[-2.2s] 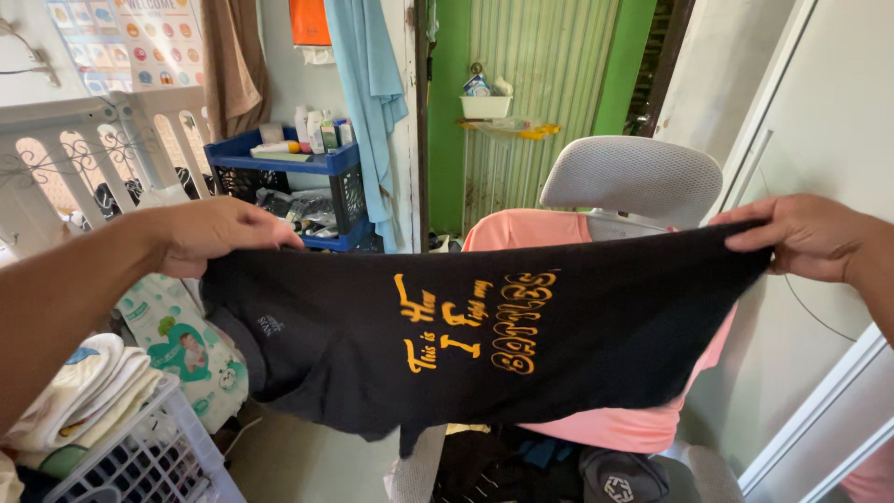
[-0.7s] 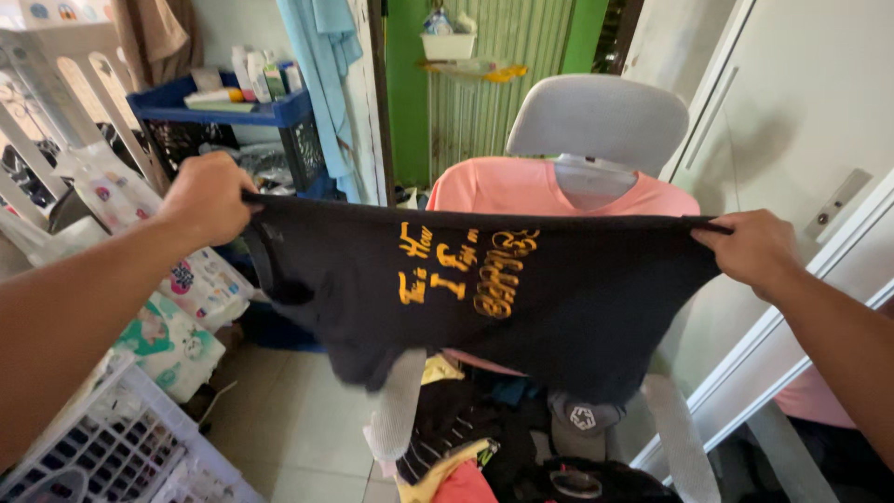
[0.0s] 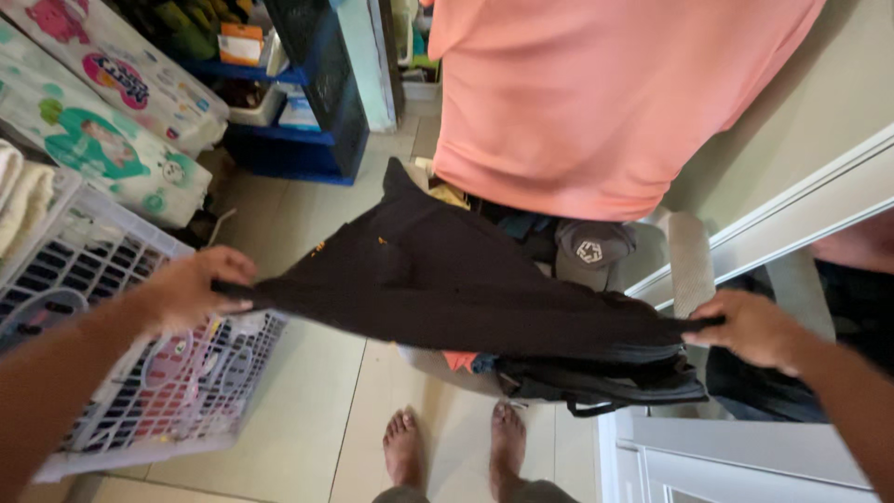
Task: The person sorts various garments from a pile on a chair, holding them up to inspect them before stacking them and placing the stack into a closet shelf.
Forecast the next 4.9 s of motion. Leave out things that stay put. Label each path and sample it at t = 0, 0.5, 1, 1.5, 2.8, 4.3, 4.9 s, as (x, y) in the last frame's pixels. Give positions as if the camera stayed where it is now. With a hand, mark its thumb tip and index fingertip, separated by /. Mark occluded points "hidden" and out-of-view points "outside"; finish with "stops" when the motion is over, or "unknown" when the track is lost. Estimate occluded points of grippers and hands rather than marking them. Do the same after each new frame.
black T-shirt with yellow lettering: (454, 286) (462, 204) (462, 193) (481, 230) (465, 172) outside (719, 81)
left hand: (247, 309)/(256, 290) (271, 102)/(280, 110) (301, 100)/(284, 100) (454, 243)/(449, 248) (448, 202)/(439, 172) outside outside
right hand: (686, 340)/(695, 326) (689, 183)/(683, 180) (681, 174)/(687, 182) (531, 216)/(542, 186) (560, 102)/(539, 92) outside outside

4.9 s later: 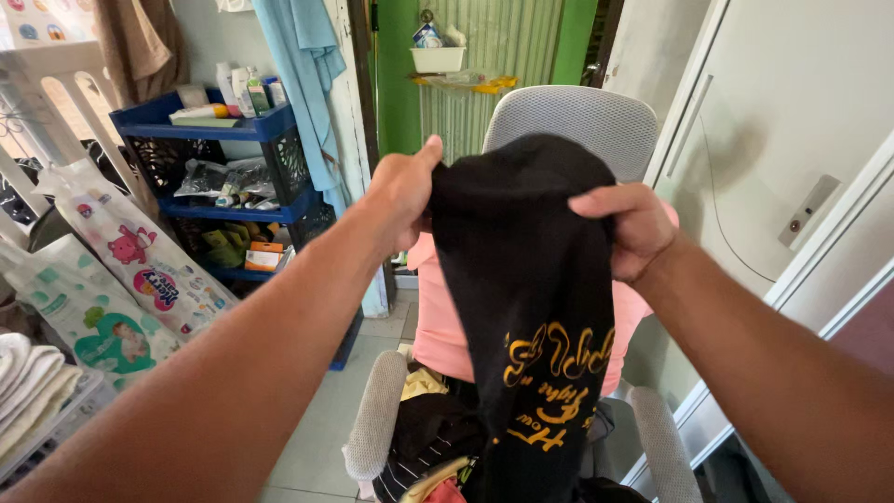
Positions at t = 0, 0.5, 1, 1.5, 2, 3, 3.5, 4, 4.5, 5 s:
black T-shirt with yellow lettering: (538, 300) (524, 329) (518, 328) (502, 341) (549, 312) (546, 499) outside outside outside outside
left hand: (437, 136)/(459, 172) (490, 209)/(510, 221) (454, 200)/(481, 212) (474, 251)/(492, 257) (521, 173)/(538, 178) (510, 489)/(519, 487) outside outside outside outside/(495, 500)
right hand: (579, 202)/(531, 192) (567, 208)/(543, 209) (591, 204)/(560, 219) (552, 253)/(525, 237) (602, 178)/(582, 181) outside/(586, 483) outside outside outside outside

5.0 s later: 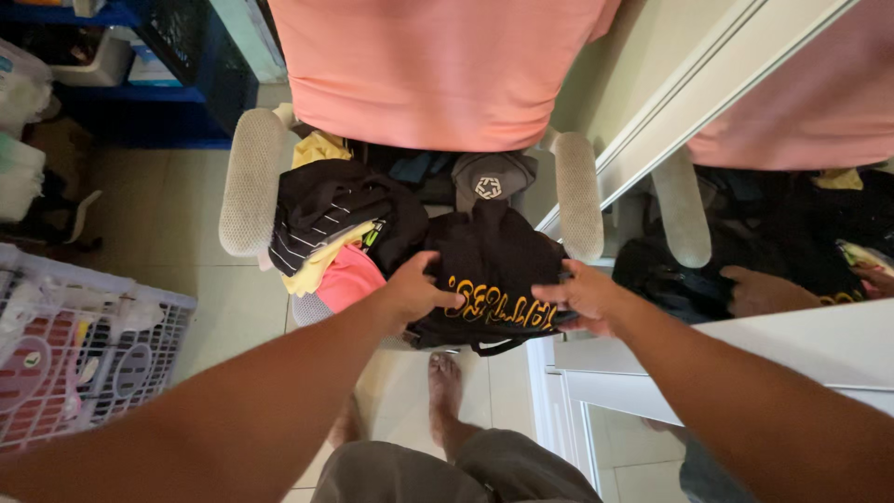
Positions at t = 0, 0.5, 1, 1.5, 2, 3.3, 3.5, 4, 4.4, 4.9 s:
black T-shirt with yellow lettering: (492, 277) (490, 278) (493, 280) (508, 281) (499, 258) (459, 168) (391, 110) (379, 211) (268, 237) outside
left hand: (462, 297)/(445, 259) (434, 288)/(418, 265) (437, 321)/(452, 295) (463, 296)/(471, 286) (472, 266)/(446, 251) (400, 237)/(421, 272) (322, 249)/(407, 246) (319, 244)/(354, 230) (191, 300)/(226, 265) outside
right hand: (536, 291)/(556, 264) (540, 283)/(541, 250) (518, 353)/(518, 285) (572, 317)/(560, 281) (527, 264)/(528, 253) (495, 137)/(497, 119) (474, 79)/(452, 70) (445, 163)/(418, 137) (324, 173)/(293, 171) outside

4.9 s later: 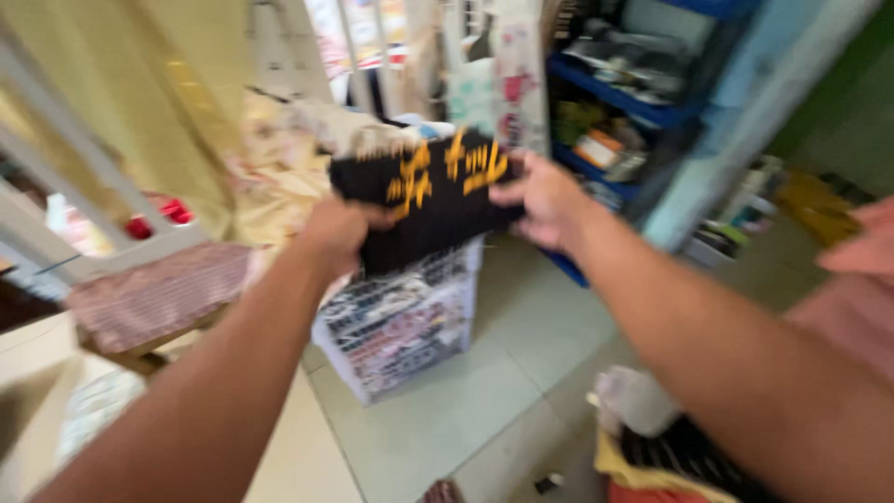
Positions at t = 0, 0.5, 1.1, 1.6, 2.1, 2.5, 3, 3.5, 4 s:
black T-shirt with yellow lettering: (423, 196) (387, 141) (326, 141) stops
black garment with white stripes: (677, 450) (677, 450) (677, 450) (694, 427) (704, 436) (750, 429) outside outside (823, 188)
left hand: (398, 215)/(401, 184) (371, 158)/(345, 106) (577, 268)/(567, 236) (702, 447)/(687, 418) (679, 456)/(662, 436) (703, 457)/(689, 422) (858, 247)/(840, 251) outside outside
right hand: (496, 195)/(493, 158) (451, 164)/(460, 166) (738, 465)/(744, 475) (663, 455)/(695, 418) (760, 433)/(749, 429) (841, 426)/(821, 421) outside outside outside

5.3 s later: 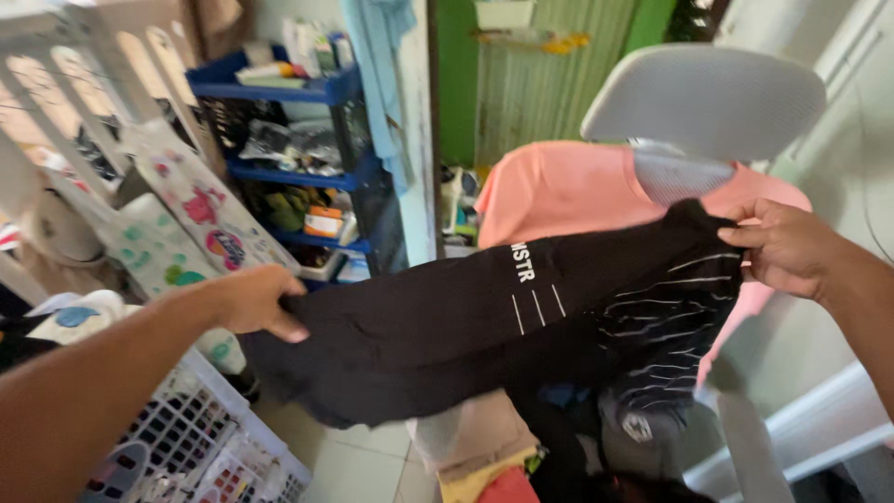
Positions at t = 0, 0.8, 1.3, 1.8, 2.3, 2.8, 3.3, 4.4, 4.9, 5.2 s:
black garment with white stripes: (503, 321) (528, 381) (506, 399) (497, 448) (515, 453) (509, 453) (528, 455) (450, 244) (463, 284) (455, 280)
left hand: (298, 332)/(294, 311) (340, 277)/(351, 264) (335, 327)/(337, 320) (317, 411)/(315, 405) (328, 454)/(342, 443) (407, 430)/(428, 470) (434, 421)/(401, 408) (440, 156)/(423, 114) (427, 175)/(406, 164) (449, 174)/(432, 166)
right hand: (726, 230)/(720, 220) (752, 354)/(750, 346) (681, 380)/(683, 350) (685, 434)/(667, 413) (662, 483)/(648, 461) (455, 405)/(452, 370) (492, 431)/(459, 377) (525, 147)/(504, 123) (504, 159)/(490, 149) (466, 204)/(465, 187)

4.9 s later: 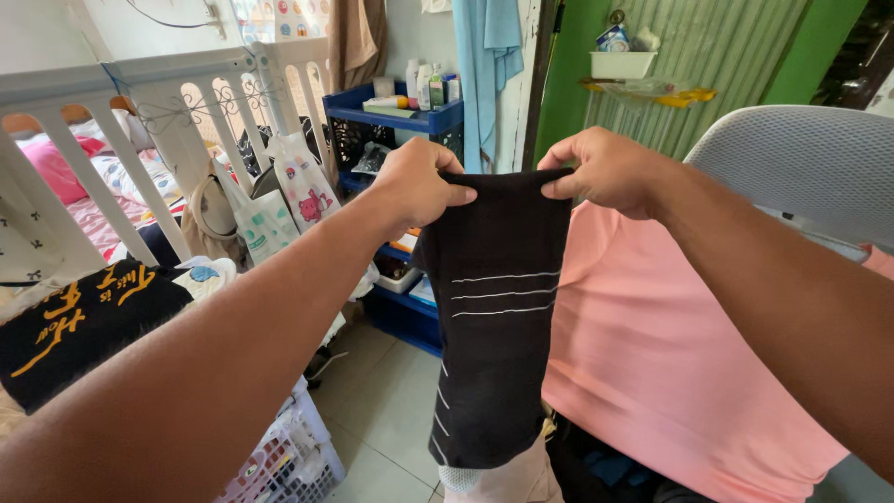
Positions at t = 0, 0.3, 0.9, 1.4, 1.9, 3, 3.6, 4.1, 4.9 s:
black garment with white stripes: (496, 307) (488, 302) (502, 283) (514, 243) (436, 264) (435, 317) (434, 347) (328, 349) (98, 263)
left hand: (471, 199)/(456, 187) (491, 201)/(478, 192) (452, 387)/(463, 315) (441, 335)/(458, 310) (386, 319)/(452, 324) (350, 268)/(422, 234) (354, 302)/(417, 271) (260, 309)/(314, 278) outside/(19, 244)
right hand: (548, 195)/(539, 184) (502, 230)/(508, 215) (487, 139)/(470, 154) (562, 98)/(535, 119) (456, 123)/(431, 148) (448, 235)/(462, 197) (430, 254)/(423, 260) (327, 292)/(349, 289) (137, 238)/(123, 223)

